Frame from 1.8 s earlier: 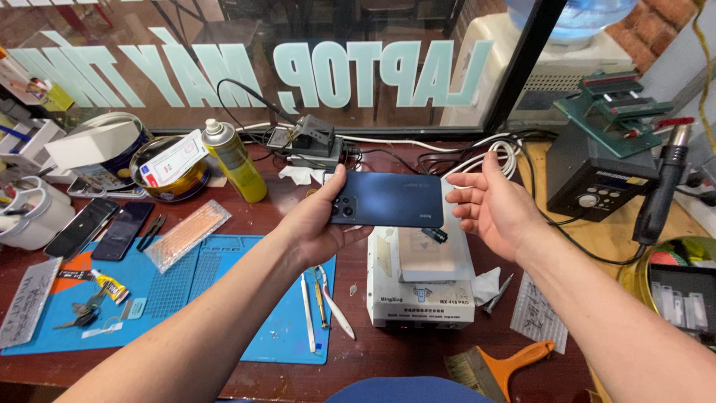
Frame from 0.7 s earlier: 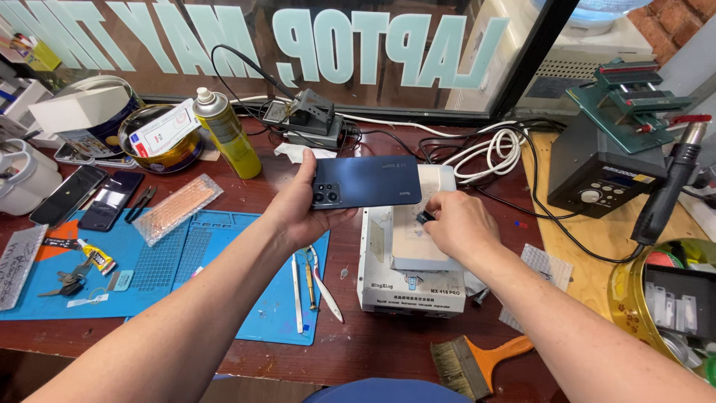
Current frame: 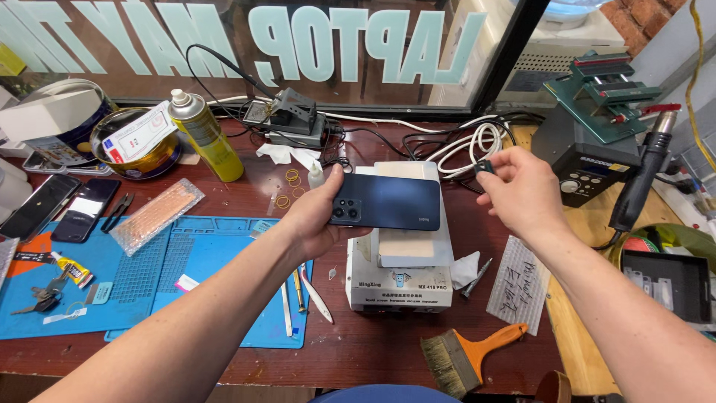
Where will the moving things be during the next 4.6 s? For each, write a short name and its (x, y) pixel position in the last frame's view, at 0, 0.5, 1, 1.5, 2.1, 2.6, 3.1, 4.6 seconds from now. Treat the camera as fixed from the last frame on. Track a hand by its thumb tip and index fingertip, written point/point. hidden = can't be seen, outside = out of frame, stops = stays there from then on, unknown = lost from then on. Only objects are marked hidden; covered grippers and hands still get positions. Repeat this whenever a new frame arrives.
dark blue Redmi smartphone: (385, 203) (384, 211) (383, 205) (374, 188) (393, 192) (378, 214) (368, 218) (379, 213)
small black razor blade: (483, 168) (420, 182) (447, 150) (406, 319) (452, 298) hidden hidden (390, 187)
left hand: (337, 166)/(368, 186) (357, 200)/(356, 200) (352, 193)/(354, 194) (342, 180)/(352, 185) (359, 188)/(372, 191) (344, 213)/(360, 213) (335, 217)/(348, 218) (351, 199)/(353, 201)
right hand: (482, 178)/(487, 170) (421, 184)/(421, 180) (445, 152)/(445, 155) (411, 322)/(415, 325) (453, 297)/(450, 299) (436, 308)/(424, 303) (436, 307)/(421, 305) (398, 193)/(399, 188)

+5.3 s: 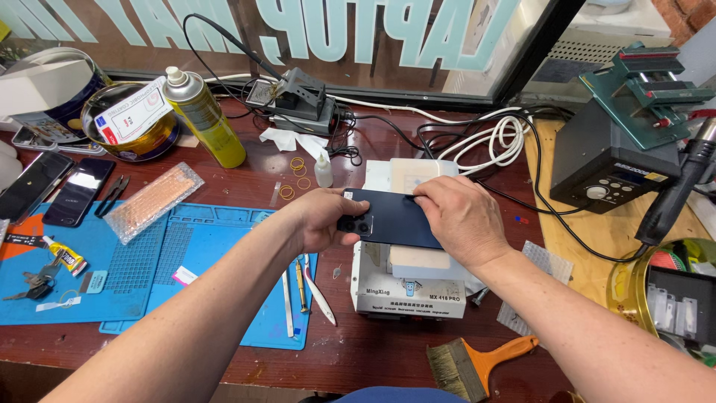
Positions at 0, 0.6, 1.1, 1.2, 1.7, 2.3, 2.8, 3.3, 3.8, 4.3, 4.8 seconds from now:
dark blue Redmi smartphone: (396, 219) (413, 160) (406, 171) (404, 177) (410, 209) (401, 221) stops
small black razor blade: (413, 197) (452, 169) (458, 154) (444, 177) (445, 180) (411, 192) (403, 196) stops
left hand: (365, 202)/(368, 205) (367, 169)/(379, 170) (380, 159)/(388, 152) (382, 178)/(384, 167) (371, 196)/(381, 192) (363, 210)/(372, 200) stops
right hand: (420, 200)/(420, 196) (461, 168)/(453, 168) (464, 157)/(454, 159) (451, 185)/(443, 187) (452, 185)/(454, 179) (419, 195)/(418, 187) (408, 201)/(408, 195) (408, 201)/(408, 197) (409, 203)/(410, 197) (408, 202)/(409, 197) (409, 195)/(409, 190)

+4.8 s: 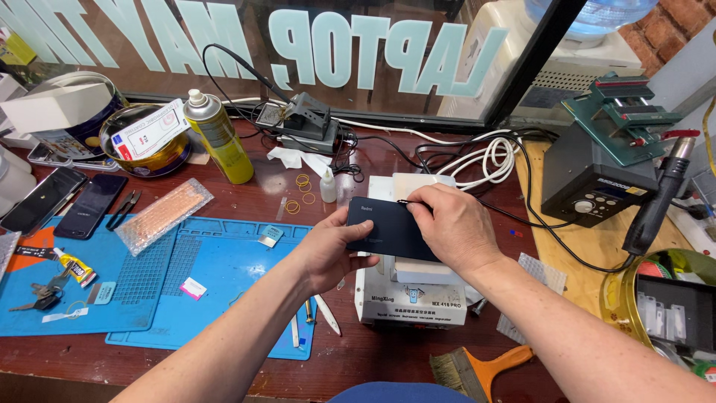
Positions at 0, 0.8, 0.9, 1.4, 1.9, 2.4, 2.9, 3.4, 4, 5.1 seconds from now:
dark blue Redmi smartphone: (402, 229) (400, 230) (401, 230) (396, 214) (421, 223) (402, 229) (397, 236) stops
small black razor blade: (407, 203) (407, 203) (408, 203) (469, 163) (460, 177) (452, 192) (430, 216) (429, 216) (428, 215) (423, 218)
left hand: (370, 222)/(375, 214) (369, 220)/(374, 216) (370, 221)/(375, 216) (359, 218)/(363, 207) (387, 194)/(394, 191) (359, 223)/(363, 212) (359, 238)/(361, 216) (359, 237)/(360, 216) (361, 233)/(361, 214) (364, 227)/(368, 219)
right hand: (413, 206)/(412, 202) (413, 204)/(414, 199) (412, 206)/(413, 201) (462, 171)/(464, 166) (427, 201)/(423, 206) (459, 201)/(460, 189) (437, 222)/(435, 216) unknown

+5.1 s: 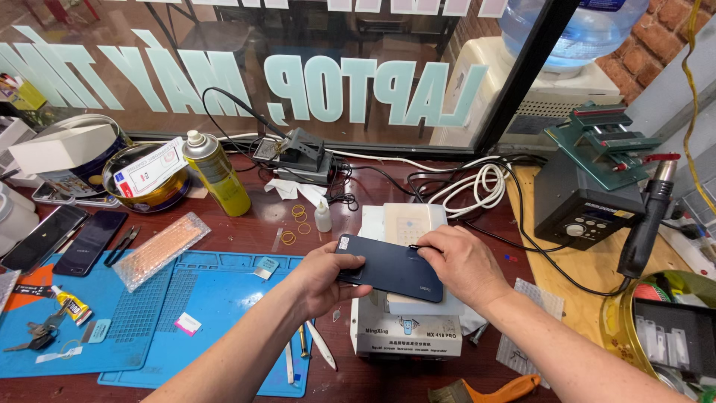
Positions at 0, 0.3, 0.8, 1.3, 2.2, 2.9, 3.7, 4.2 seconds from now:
dark blue Redmi smartphone: (390, 268) (391, 268) (391, 268) (391, 269) (390, 268) (390, 249) (379, 275) (377, 275)
translucent white sheet: (415, 232) (415, 232) (415, 232) (415, 232) (415, 232) (415, 232) (415, 232) (375, 251)
left hand: (360, 258)/(364, 250) (362, 258)/(366, 249) (361, 260)/(364, 250) (362, 260)/(364, 251) (362, 261)/(365, 251) (358, 249)/(358, 239) (348, 271)/(348, 263) (345, 275)/(346, 267)
right hand: (422, 252)/(423, 245) (420, 253)/(420, 249) (419, 251)/(419, 245) (419, 251)/(423, 246) (411, 250)/(415, 247) (432, 249)/(430, 254) (450, 229)/(442, 219) (395, 230)/(405, 224)

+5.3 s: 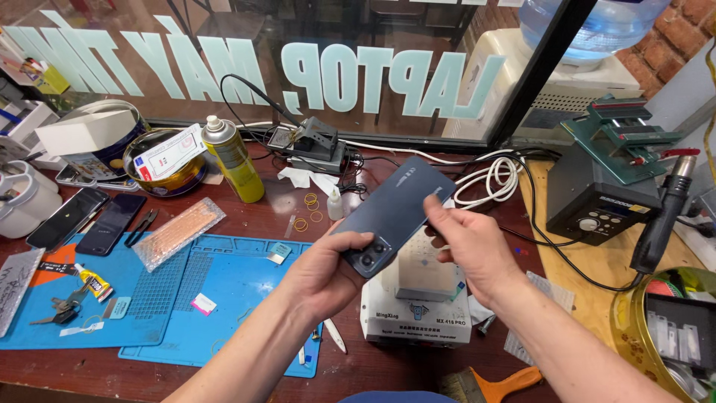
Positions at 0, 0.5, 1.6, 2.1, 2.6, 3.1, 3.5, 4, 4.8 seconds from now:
dark blue Redmi smartphone: (394, 215) (421, 220) (400, 207) (409, 251) (400, 246) stops
small black razor blade: hidden hidden hidden (422, 237) (452, 213) (439, 239) (439, 239) (435, 236) (432, 235)
left hand: (367, 235)/(373, 216) (390, 195)/(400, 191) (369, 223)/(374, 214) (384, 223)/(387, 220) (366, 240)/(372, 232) (364, 246)/(367, 232) (365, 245)/(369, 231) (368, 245)/(363, 232) (397, 268)/(377, 214)
right hand: (439, 202)/(427, 225) (471, 190)/(450, 211) (478, 217)/(470, 216) (422, 239)/(419, 241) (457, 219)/(456, 208) (444, 243)/(446, 238) (440, 245)/(443, 241) (440, 241)/(441, 239) (436, 238)/(440, 237)

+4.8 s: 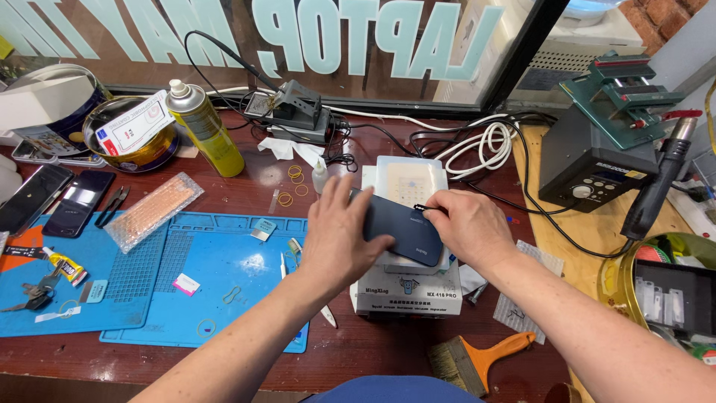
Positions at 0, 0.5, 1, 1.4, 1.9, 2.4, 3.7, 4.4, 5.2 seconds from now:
dark blue Redmi smartphone: (388, 225) (393, 223) (394, 223) (383, 225) (383, 227) (381, 223) (385, 196) (379, 235) (371, 249)
small black razor blade: (423, 208) (423, 204) (431, 198) (460, 213) (471, 214) (469, 226) (453, 193) (446, 183) (410, 202)
left hand: (386, 244)/(365, 188) (405, 260)/(387, 205) (399, 240)/(376, 181) (359, 198)/(353, 200) (349, 195)/(351, 199) (340, 196)/(343, 198) (337, 182)/(341, 182) (359, 224)/(368, 224) (356, 241)/(354, 243)
right hand: (428, 212)/(431, 210) (427, 211)/(428, 205) (434, 205)/(437, 202) (460, 220)/(456, 225) (467, 221)/(464, 227) (465, 228)/(462, 235) (455, 203)/(456, 201) (444, 192)/(447, 193) (415, 209)/(418, 207)

